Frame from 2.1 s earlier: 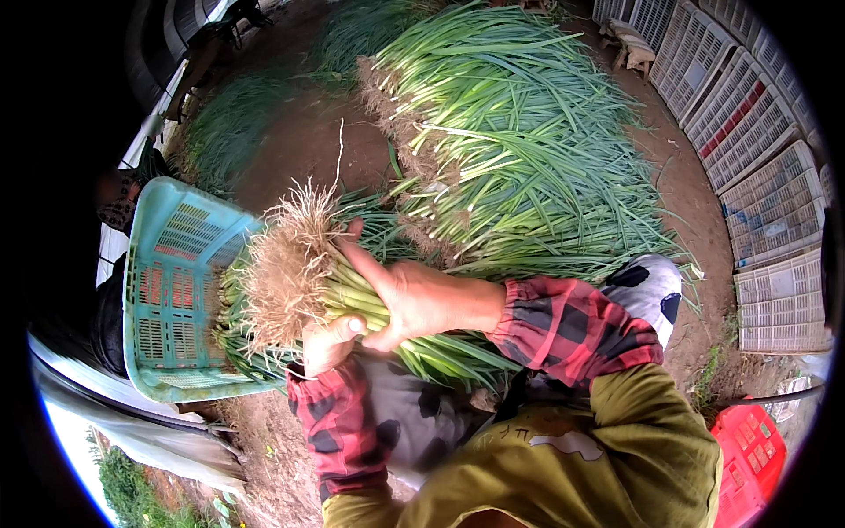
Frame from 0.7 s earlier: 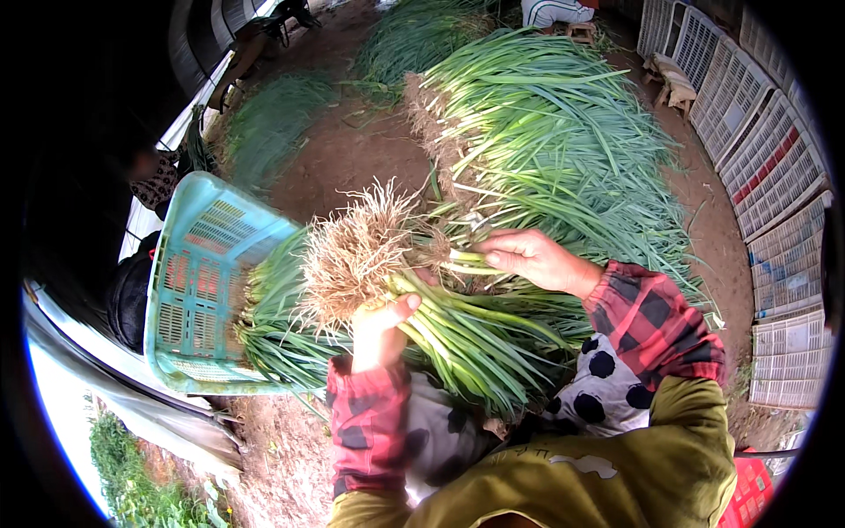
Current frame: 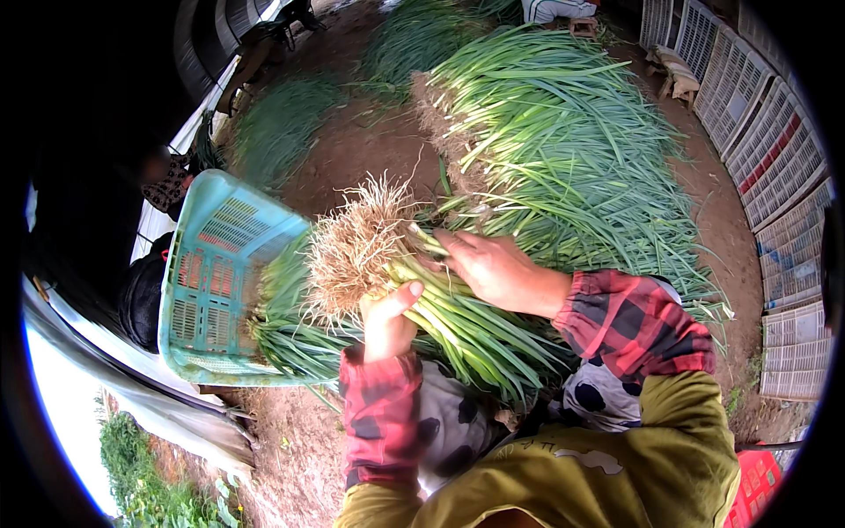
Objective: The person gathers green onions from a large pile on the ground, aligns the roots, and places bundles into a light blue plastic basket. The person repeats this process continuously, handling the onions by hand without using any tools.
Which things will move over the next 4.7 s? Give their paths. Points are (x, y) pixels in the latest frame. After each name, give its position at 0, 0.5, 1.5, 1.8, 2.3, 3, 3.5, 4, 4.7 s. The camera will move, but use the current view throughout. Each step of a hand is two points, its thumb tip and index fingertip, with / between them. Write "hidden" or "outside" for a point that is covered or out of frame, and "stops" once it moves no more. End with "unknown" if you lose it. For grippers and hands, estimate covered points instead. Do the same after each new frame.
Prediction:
large bundle of green onions: (425, 301) (416, 290) (402, 272) (409, 272) (394, 289) (432, 293) (409, 299) (384, 286) (367, 312)
left hand: (414, 284)/(416, 255) (402, 274)/(394, 237) (394, 266)/(387, 245) (397, 261)/(392, 241) (376, 269)/(361, 241) (421, 280)/(407, 244) (398, 290)/(385, 252) (381, 284)/(374, 254) (360, 297)/(347, 267)
right hand: (454, 253)/(443, 224) (423, 261)/(412, 233) (487, 151)/(481, 144) (498, 158)/(494, 149) (410, 270)/(387, 224) (424, 329)/(414, 221) (420, 323)/(405, 240) (482, 160)/(478, 154) (371, 291)/(350, 257)

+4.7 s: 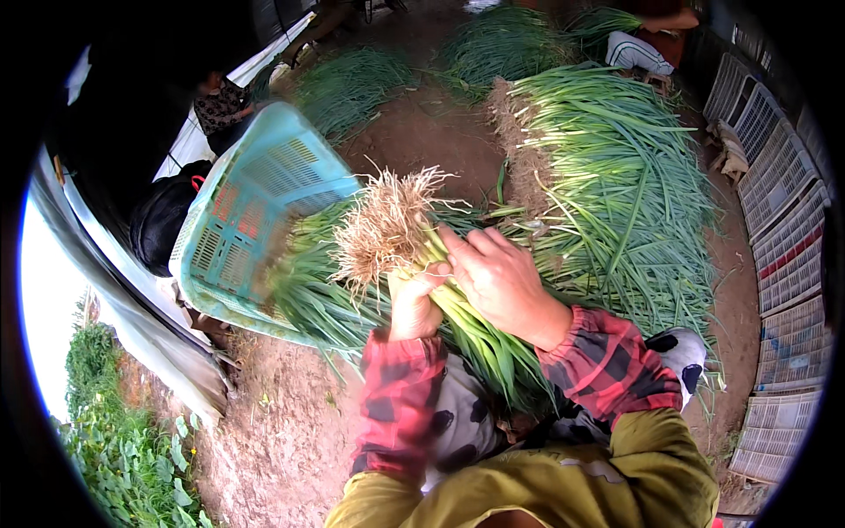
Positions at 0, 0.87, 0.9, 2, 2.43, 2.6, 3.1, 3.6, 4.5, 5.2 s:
large bundle of green onions: (446, 288) (617, 333) (619, 332) (629, 338) (634, 335) (623, 325) (608, 325) (606, 323) (611, 319) (615, 315)
red rubber band: hidden hidden hidden hidden hidden hidden (642, 253) (639, 263) (634, 278) (642, 285)
left hand: (444, 271)/(436, 238) (642, 323)/(654, 299) (641, 327)/(654, 303) (653, 337)/(663, 312) (649, 334)/(662, 304) (644, 326)/(657, 292) (638, 323)/(649, 287) (633, 313)/(646, 284) (640, 313)/(651, 284) (648, 305)/(658, 257)
right hand: (458, 268)/(448, 229) (611, 357)/(650, 295) (626, 356)/(657, 305) (639, 458)/(642, 459) (668, 318)/(669, 303) (667, 272)/(656, 252) (630, 211)/(638, 212) (669, 347)/(680, 273) (654, 364)/(670, 340) (642, 296)/(657, 207)

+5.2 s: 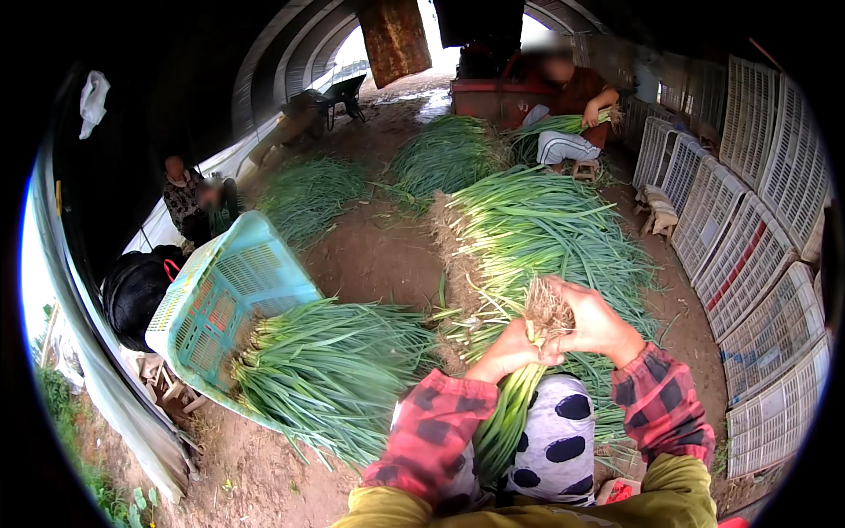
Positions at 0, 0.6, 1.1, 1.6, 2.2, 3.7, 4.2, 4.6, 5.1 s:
large bundle of green onions: (528, 370) (505, 375) (525, 359) (405, 323) (365, 308) (275, 396) (321, 416) (306, 403) (306, 403)
red rubber band: (544, 341) (539, 332) (534, 325) (404, 232) (340, 243) hidden hidden hidden hidden
left hand: (557, 356)/(561, 318) (545, 351)/(540, 315) (528, 366)/(508, 296) (474, 361)/(459, 313) (279, 348)/(259, 342) (251, 373)/(231, 388) (257, 371)/(248, 391) (325, 378)/(305, 376) (432, 325)/(416, 305)
right hand: (545, 349)/(547, 279) (510, 308)/(517, 265) (512, 360)/(534, 310) (441, 343)/(441, 238) (420, 362)/(416, 348) (295, 420)/(278, 388) (384, 387)/(374, 375) (505, 315)/(509, 299) (496, 300)/(494, 295)

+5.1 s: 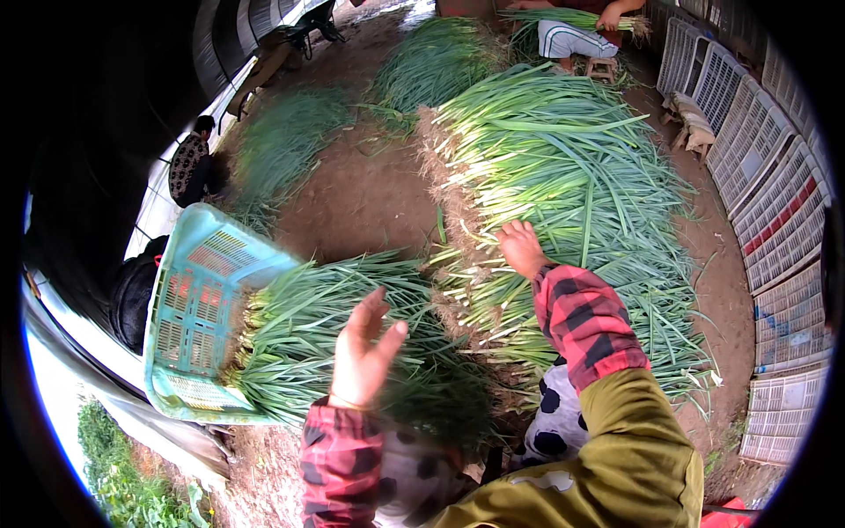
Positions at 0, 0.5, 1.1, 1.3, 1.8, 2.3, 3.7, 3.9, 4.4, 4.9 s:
smaller bunch of green onions: hidden (443, 310) (424, 340) (415, 336) (419, 328) (429, 314) (403, 362) (401, 363) (393, 339) (414, 332)
left hand: (400, 327)/(380, 294) (419, 275)/(433, 267) (389, 283)/(406, 296) (402, 283)/(406, 293) (410, 276)/(432, 289) (445, 288)/(434, 272) (425, 326)/(418, 320) (421, 330)/(413, 311) (396, 296)/(391, 292) (416, 294)/(415, 289)
right hand: (502, 246)/(498, 239) (464, 298)/(460, 302) (446, 309)/(454, 315) (501, 232)/(496, 215) (515, 219)/(513, 214) (449, 332)/(451, 308) (519, 292)/(531, 289) (476, 292)/(480, 291) (494, 265)/(490, 255) (497, 249)/(504, 249)

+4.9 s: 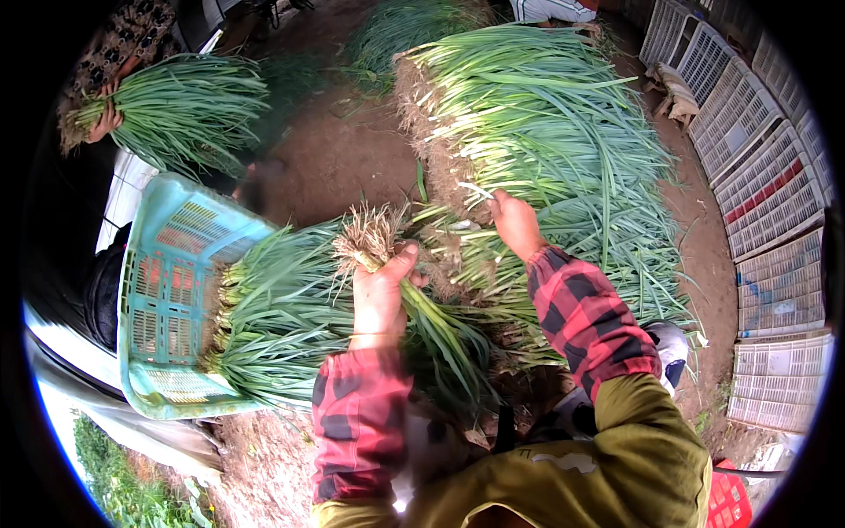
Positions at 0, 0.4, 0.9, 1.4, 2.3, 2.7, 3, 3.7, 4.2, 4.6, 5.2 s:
smaller bunch of green onions: (412, 293) (436, 294) (438, 299) (410, 338) (393, 288) (403, 295) (402, 302) (406, 304) (469, 317) (498, 320) (530, 309)
left hand: (412, 250)/(410, 245) (436, 246)/(417, 228) (410, 261)/(422, 257) (370, 269)/(383, 303) (400, 245)/(393, 269) (415, 251)/(408, 271) (417, 262)/(406, 279) (421, 255)/(408, 268) (494, 292)/(462, 238) (535, 287)/(511, 231) (529, 253)/(545, 233)
right hand: (488, 203)/(495, 204) (464, 207)/(471, 213) (431, 331)/(444, 272) (448, 297)/(443, 316) (511, 212)/(507, 208) (501, 209)/(498, 205) (514, 225)/(511, 222) (526, 223)/(516, 218) (472, 275)/(492, 230) (502, 269)/(504, 205) (739, 209)/(732, 227)

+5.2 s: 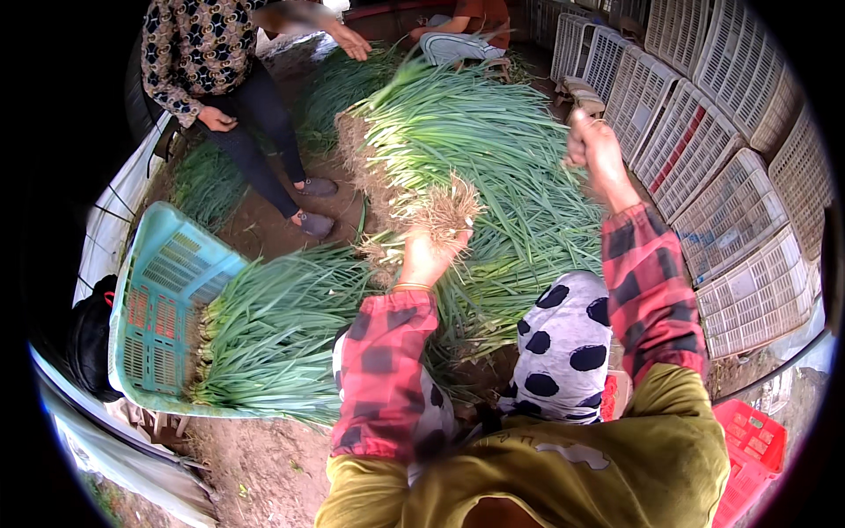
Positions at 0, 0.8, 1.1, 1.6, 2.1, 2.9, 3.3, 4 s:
smaller bunch of green onions: (446, 257) (374, 243) (359, 249) (378, 262) (401, 247) (390, 253) (370, 269) (336, 250)
left hand: (433, 214)/(443, 200) (361, 218)/(360, 203) (324, 225)/(324, 217) (380, 227)/(369, 215) (393, 217)/(388, 200) (384, 225)/(379, 217) (354, 246)/(354, 226) (333, 226)/(325, 225)
right hand: (580, 136)/(583, 151) (409, 224)/(403, 238) (395, 241)/(387, 240) (423, 184)/(424, 180) (403, 200)/(402, 181) (402, 290)/(390, 258) (381, 307)/(377, 300) (389, 186)/(386, 187)

